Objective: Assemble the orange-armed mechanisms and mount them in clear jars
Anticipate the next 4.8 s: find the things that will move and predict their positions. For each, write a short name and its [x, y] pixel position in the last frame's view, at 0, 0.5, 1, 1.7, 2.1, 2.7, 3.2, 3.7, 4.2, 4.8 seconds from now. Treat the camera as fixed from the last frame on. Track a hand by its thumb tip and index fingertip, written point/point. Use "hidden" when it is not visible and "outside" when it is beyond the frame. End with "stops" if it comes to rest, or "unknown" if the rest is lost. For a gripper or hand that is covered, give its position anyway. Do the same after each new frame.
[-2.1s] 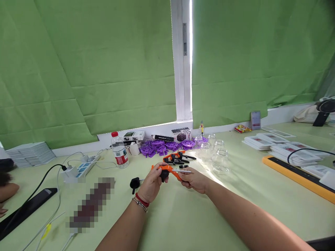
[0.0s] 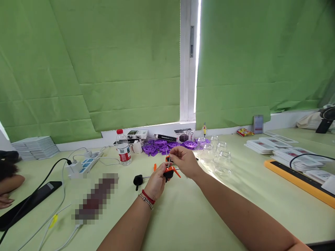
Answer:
black pump mechanism with orange arm: [169, 172] [170, 175] [170, 176] [172, 174] [172, 177] [164, 170] stops
black plastic nozzle: hidden hidden hidden hidden hidden [190, 169] [196, 166] [181, 173] [179, 176] [177, 178]
left hand: [166, 163]/[172, 164] [169, 165]/[173, 167] [168, 164]/[172, 168] [169, 165]/[172, 168] [180, 178]/[177, 177] [173, 168]/[168, 172] [170, 165]/[166, 170] [169, 163]/[166, 167] [170, 165]/[167, 168] [171, 165]/[168, 168]
right hand: [171, 156]/[170, 155] [170, 158]/[169, 158] [170, 167]/[167, 170] [175, 177]/[168, 173] [177, 177]/[168, 180] [191, 157]/[193, 161] [198, 170]/[198, 169] [184, 175]/[182, 174] [181, 178]/[179, 179] [180, 180]/[178, 181]

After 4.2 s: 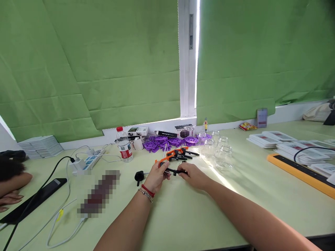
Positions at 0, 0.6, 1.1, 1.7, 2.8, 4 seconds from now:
black plastic nozzle: [179, 172] [177, 173] [177, 172] [178, 172] [173, 170] [178, 164]
left hand: [170, 161]/[167, 164] [171, 161]/[168, 164] [174, 172]/[168, 165] [175, 171]/[168, 165] [167, 161]/[165, 156] [170, 162]/[166, 158]
right hand: [182, 173]/[179, 174] [180, 175]/[178, 176] [181, 174]/[179, 175] [181, 174]/[179, 175] [174, 172]/[175, 175] [179, 167]/[182, 167]

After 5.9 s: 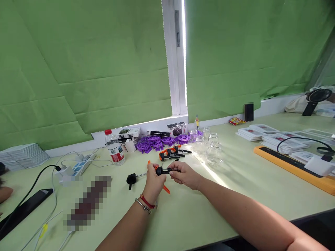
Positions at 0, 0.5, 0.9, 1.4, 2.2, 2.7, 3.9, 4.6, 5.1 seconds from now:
black pump mechanism with orange arm: [159, 171] [159, 167] [162, 166] [170, 175] [164, 173] [162, 182] stops
black plastic nozzle: [167, 171] [167, 168] [169, 169] [178, 185] [169, 176] [162, 174] stops
left hand: [163, 177]/[159, 168] [168, 173]/[160, 162] [175, 178]/[162, 158] [184, 193]/[170, 163] [177, 180]/[169, 171] [163, 167]/[168, 180] [164, 164]/[168, 181] stops
right hand: [169, 173]/[169, 171] [169, 170]/[169, 168] [168, 170]/[168, 161] [168, 178]/[172, 164] [171, 165]/[171, 157] [173, 168]/[172, 168] [166, 169]/[167, 171] [167, 172]/[167, 174] [167, 172]/[166, 174]

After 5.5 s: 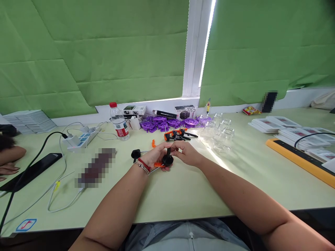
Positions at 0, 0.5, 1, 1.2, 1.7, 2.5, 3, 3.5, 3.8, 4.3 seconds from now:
black pump mechanism with orange arm: [167, 160] [167, 161] [167, 161] [167, 161] [166, 161] [167, 161] [166, 156] [167, 141] [163, 129] [158, 134]
black plastic nozzle: [169, 152] [169, 152] [169, 153] [169, 153] [169, 153] [168, 152] [166, 148] [171, 149] [171, 137] [167, 139]
right hand: [171, 152]/[172, 154] [170, 153]/[172, 155] [172, 152]/[171, 155] [171, 153]/[171, 154] [172, 159]/[173, 153] [172, 159]/[177, 156] [170, 159]/[176, 160] [173, 152]/[172, 161] [173, 144]/[174, 148] [170, 143]/[169, 145]

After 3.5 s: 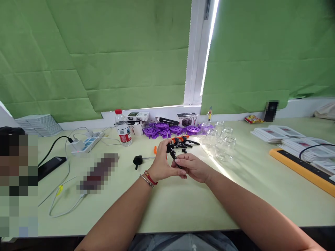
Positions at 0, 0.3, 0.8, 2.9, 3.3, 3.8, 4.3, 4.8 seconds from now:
black pump mechanism with orange arm: [170, 149] [166, 136] [161, 140] stops
black pump body with metal rod: [138, 160] [138, 160] [138, 160] [146, 152] [156, 149] [158, 148] [162, 151] [169, 157]
orange lever arm: [155, 150] [155, 150] [157, 155] [172, 147] [183, 145] [187, 143] [184, 148] [178, 155]
black plastic nozzle: [174, 156] [174, 144] [169, 146] hidden hidden hidden hidden hidden
right hand: [176, 160]/[174, 168] [175, 151]/[177, 155] [172, 150]/[172, 151] [171, 149]/[173, 151] [181, 149]/[180, 151] [184, 148]/[182, 149] [185, 151]/[182, 153] [180, 158]/[175, 159]

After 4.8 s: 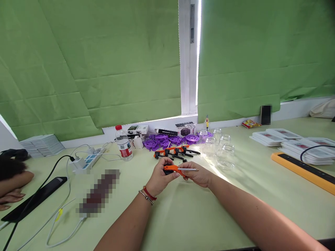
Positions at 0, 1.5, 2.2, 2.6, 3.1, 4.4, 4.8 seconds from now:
black pump body with metal rod: [168, 171] [161, 166] [173, 175] [176, 178] [173, 177] [166, 170] [164, 169]
orange lever arm: [175, 169] [165, 160] [180, 170] [181, 173] [171, 172] [169, 164] [166, 161]
left hand: [180, 173]/[174, 164] [159, 157]/[161, 157] [175, 165]/[178, 165] [177, 167]/[180, 171] [171, 160]/[180, 166] [174, 164]/[170, 170] [170, 162]/[165, 167]
right hand: [180, 171]/[176, 172] [173, 191]/[172, 194] [178, 162]/[176, 161] [178, 164]/[175, 163] [175, 177]/[169, 175] [173, 175]/[177, 181] [187, 164]/[189, 164]

